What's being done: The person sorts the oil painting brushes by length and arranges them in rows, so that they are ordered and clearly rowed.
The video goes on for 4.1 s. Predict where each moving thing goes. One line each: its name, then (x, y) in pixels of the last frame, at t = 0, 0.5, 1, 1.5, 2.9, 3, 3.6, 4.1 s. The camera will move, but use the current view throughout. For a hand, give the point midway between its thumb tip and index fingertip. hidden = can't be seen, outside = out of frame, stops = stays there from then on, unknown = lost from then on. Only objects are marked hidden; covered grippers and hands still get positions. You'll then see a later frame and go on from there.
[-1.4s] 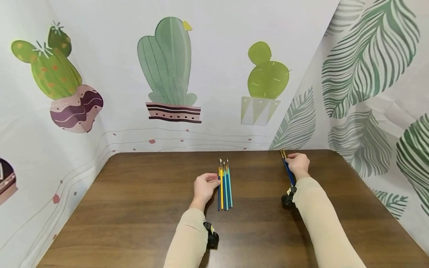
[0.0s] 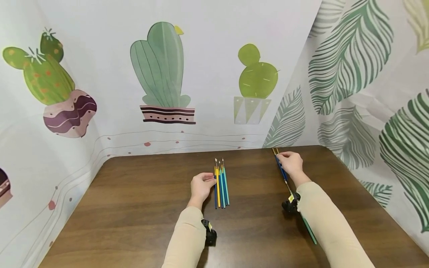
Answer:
right hand: (280, 155) (273, 158) (261, 162) (249, 167) (228, 169) (228, 169) (227, 168) (223, 168)

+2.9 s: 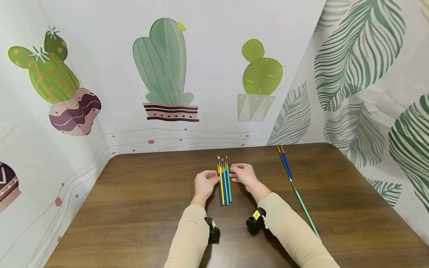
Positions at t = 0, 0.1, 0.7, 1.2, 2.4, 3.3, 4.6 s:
mint green paintbrush: (229, 180) (229, 180) (229, 179) (229, 179) (234, 178) (246, 180) (271, 182)
right hand: (232, 167) (232, 167) (230, 166) (227, 166) (231, 165) (242, 165) (270, 167)

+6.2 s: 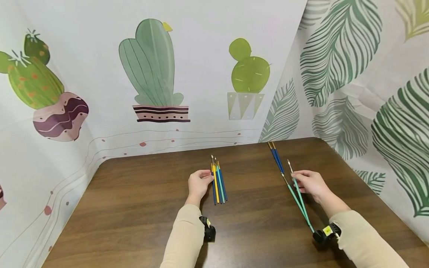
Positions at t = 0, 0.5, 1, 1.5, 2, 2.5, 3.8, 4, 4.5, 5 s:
right hand: (293, 175) (294, 178) (292, 181) (292, 183) (292, 182) (293, 179) (268, 170) (264, 170) (255, 169) (246, 169)

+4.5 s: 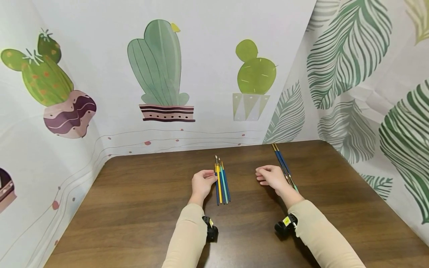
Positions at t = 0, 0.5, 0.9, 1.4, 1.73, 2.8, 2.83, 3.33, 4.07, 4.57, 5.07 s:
blue paintbrush: (227, 182) (227, 182) (227, 182) (227, 182) (227, 182) (225, 180) (225, 180) (225, 179) (230, 178) (237, 175) (247, 174)
right hand: (259, 170) (250, 170) (243, 172) (233, 171) (227, 171) (226, 169) (226, 169) (222, 172) (227, 170) (235, 167) (245, 167)

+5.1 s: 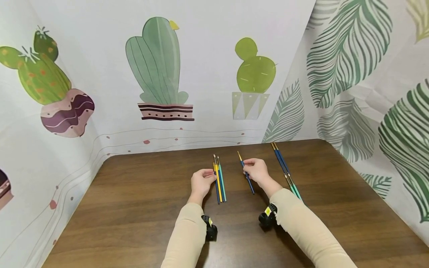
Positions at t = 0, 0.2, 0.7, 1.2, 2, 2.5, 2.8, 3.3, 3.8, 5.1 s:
blue paintbrush: (246, 173) (251, 173) (265, 170) (278, 166) (288, 160) (287, 158) (285, 158) (282, 157) stops
right hand: (245, 166) (250, 166) (264, 162) (278, 158) (287, 153) (288, 152) (286, 152) (285, 151) (287, 151) (273, 156)

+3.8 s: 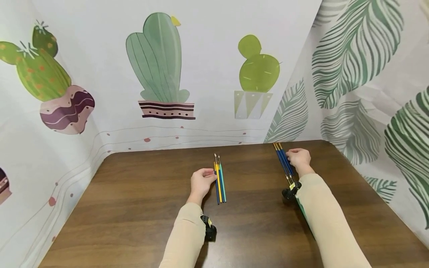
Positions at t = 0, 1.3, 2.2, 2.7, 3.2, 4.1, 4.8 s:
right hand: (289, 152) (275, 156) (255, 164) (242, 168) (230, 170) (223, 170) (220, 167)

